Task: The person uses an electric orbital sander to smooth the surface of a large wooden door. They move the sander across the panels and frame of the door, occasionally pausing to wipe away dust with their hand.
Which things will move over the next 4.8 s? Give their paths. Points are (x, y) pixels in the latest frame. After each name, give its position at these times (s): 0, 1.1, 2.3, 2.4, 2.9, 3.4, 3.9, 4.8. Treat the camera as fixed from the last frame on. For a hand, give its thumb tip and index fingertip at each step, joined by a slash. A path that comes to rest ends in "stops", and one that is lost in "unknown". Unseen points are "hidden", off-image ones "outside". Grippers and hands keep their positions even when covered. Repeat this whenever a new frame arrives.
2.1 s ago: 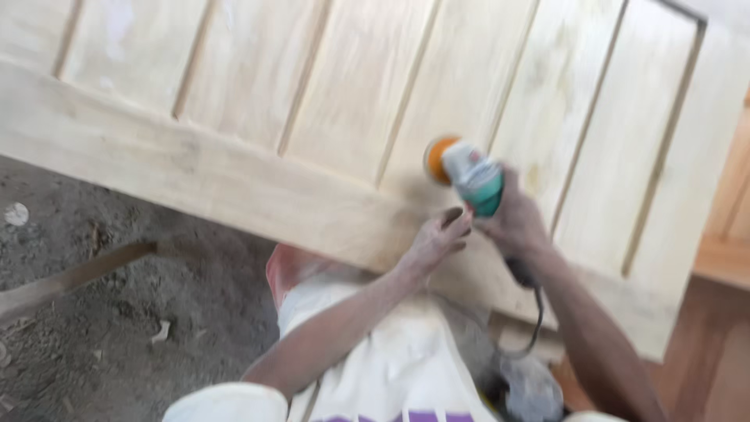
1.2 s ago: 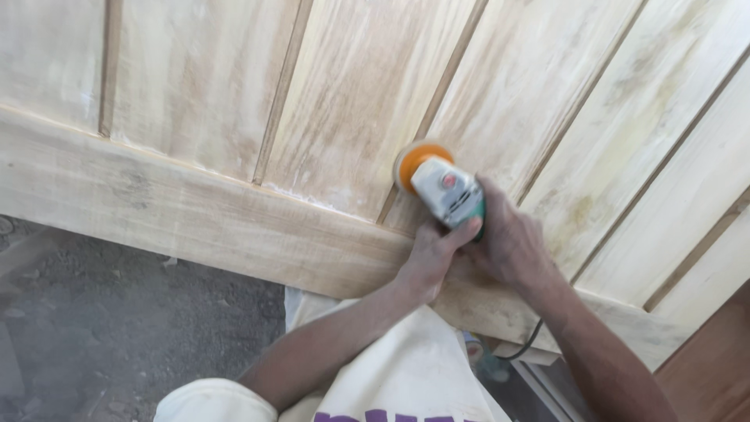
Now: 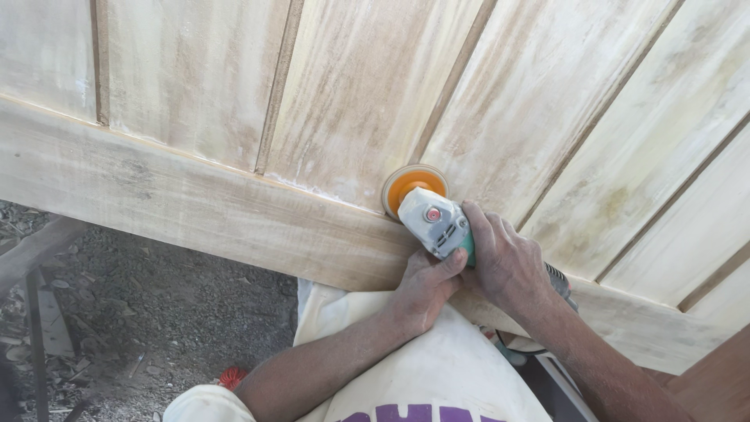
teal and grey corded electric sander with orange disc: (448, 232) (538, 62) outside outside outside outside outside outside
left hand: (460, 248)/(466, 230) (563, 72)/(538, 87) outside outside outside outside outside outside
right hand: (455, 265)/(472, 202) (524, 121)/(582, 31) outside outside outside outside outside outside

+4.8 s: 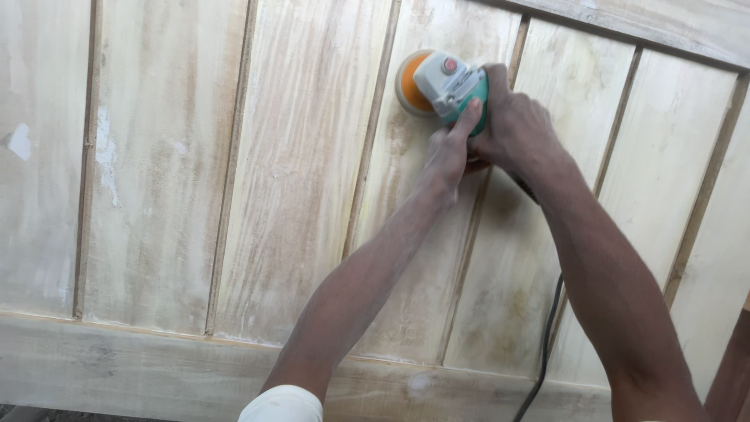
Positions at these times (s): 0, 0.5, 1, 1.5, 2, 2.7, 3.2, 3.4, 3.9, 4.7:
teal and grey corded electric sander with orange disc: (461, 95) (461, 71) (411, 230) (443, 70) (483, 33) (521, 135) (528, 58) (541, 61) (489, 36) (538, 54)
left hand: (474, 105)/(480, 122) (474, 78)/(480, 107) (429, 244)/(436, 233) (458, 75)/(461, 104) (496, 42)/(500, 80) (535, 147)/(527, 159) (546, 65)/(533, 93) (558, 68)/(541, 98) (502, 44)/(501, 80) (557, 62)/(539, 96)
right hand: (467, 137)/(491, 77) (464, 117)/(495, 54) (436, 264)/(433, 203) (445, 109)/(476, 61) (474, 74)/(514, 30) (515, 177)/(550, 123) (518, 102)/(563, 47) (526, 105)/(575, 50) (476, 77)/(524, 30) (522, 93)/(576, 51)

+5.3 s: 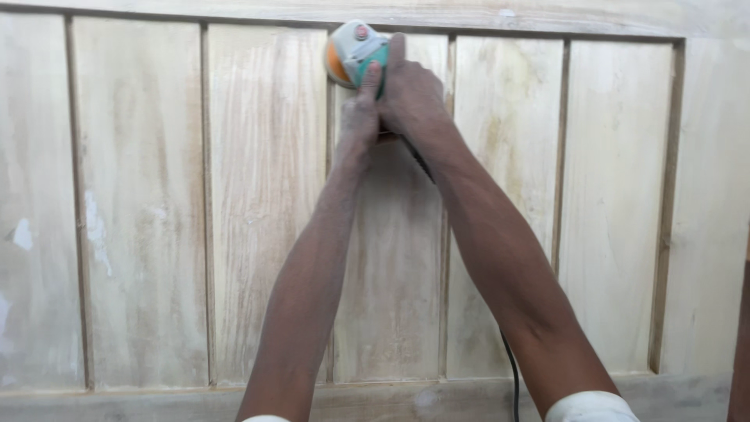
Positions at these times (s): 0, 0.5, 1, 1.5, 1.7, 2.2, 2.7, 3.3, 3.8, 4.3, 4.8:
teal and grey corded electric sander with orange disc: (366, 61) (430, 63) (429, 86) (416, 99) (431, 67) (456, 174) (459, 288) (454, 377) (445, 395) (396, 395) (420, 395)
left hand: (372, 66)/(390, 96) (436, 68)/(442, 102) (435, 91)/(439, 119) (424, 104)/(440, 122) (443, 73)/(453, 102) (468, 190)/(470, 201) (472, 317)/(469, 296) (466, 405)/(466, 378) outside/(459, 395) outside/(417, 401) outside/(442, 403)
right hand: (368, 92)/(404, 38) (425, 95)/(470, 47) (421, 115)/(463, 77) (418, 126)/(446, 83) (430, 103)/(464, 56) (450, 207)/(480, 163) (459, 321)/(478, 273) (455, 402)/(468, 356) outside/(461, 376) outside/(414, 376) outside/(439, 374)

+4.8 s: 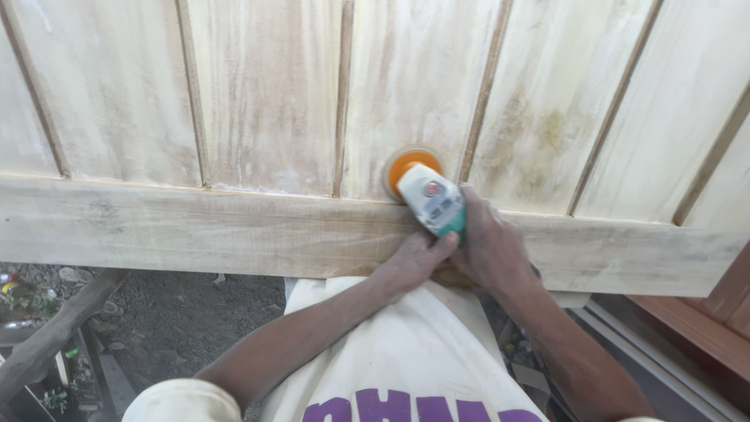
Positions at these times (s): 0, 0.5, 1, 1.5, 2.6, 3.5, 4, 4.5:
teal and grey corded electric sander with orange disc: (441, 210) (440, 193) (389, 204) (459, 214) (482, 128) (497, 6) outside outside
left hand: (455, 235)/(461, 225) (450, 218)/(460, 211) (401, 228)/(416, 218) (475, 241)/(480, 226) (494, 153)/(492, 147) (520, 15)/(508, 25) outside outside
right hand: (450, 239)/(468, 185) (446, 224)/(465, 169) (410, 237)/(414, 175) (468, 233)/(482, 186) (473, 162)/(510, 107) (496, 46)/outside outside outside

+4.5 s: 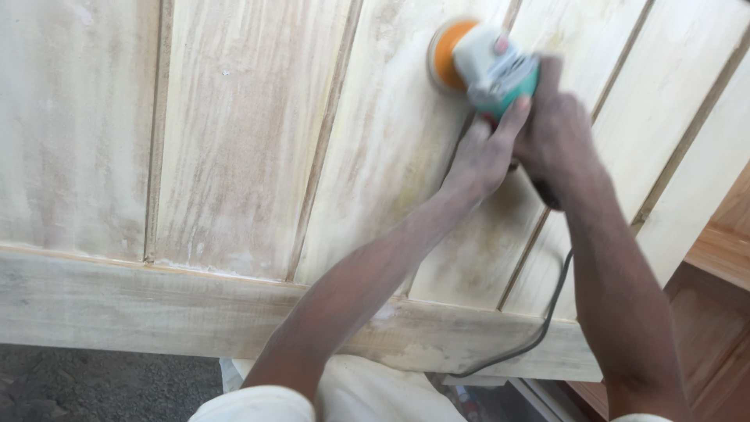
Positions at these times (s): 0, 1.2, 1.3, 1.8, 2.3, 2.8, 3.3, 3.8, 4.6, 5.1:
teal and grey corded electric sander with orange disc: (504, 84) outside outside (522, 51) (449, 266) (432, 290) (432, 258) (414, 262) (485, 23) outside
left hand: (520, 103)/(508, 116) outside/(515, 16) outside (543, 66)/(503, 84) (463, 295)/(462, 282) (445, 319)/(442, 308) (448, 284)/(445, 257) (431, 288)/(439, 273) (508, 36)/(491, 68) outside
right hand: (485, 118)/(537, 60) (522, 22)/outside (530, 6)/outside (502, 86)/(560, 33) (451, 289)/(473, 245) (438, 311)/(455, 271) (441, 284)/(458, 238) (423, 291)/(439, 239) (475, 77)/(524, 2) outside

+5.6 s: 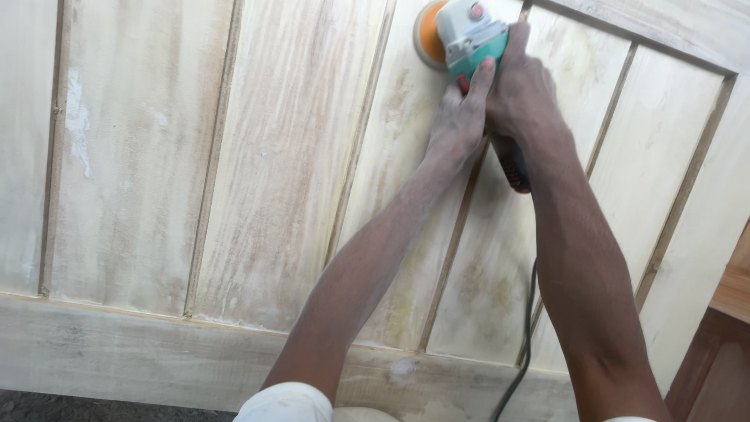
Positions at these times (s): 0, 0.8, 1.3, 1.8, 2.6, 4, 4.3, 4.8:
teal and grey corded electric sander with orange disc: (477, 49) (439, 155) (489, 27) (476, 15) (438, 140) (405, 247) (384, 311) (409, 208)
left hand: (488, 63)/(468, 86) (448, 169)/(458, 165) (499, 29)/(490, 69) (480, 21)/(471, 63) (449, 155)/(449, 155) (414, 270)/(428, 265) (397, 334)/(413, 319) (416, 229)/(431, 230)
right hand: (462, 81)/(510, 34) (445, 185)/(464, 134) (477, 65)/(522, 16) (460, 50)/(510, 9) (435, 173)/(467, 122) (413, 285)/(426, 224) (401, 336)/(401, 282) (410, 242)/(430, 193)

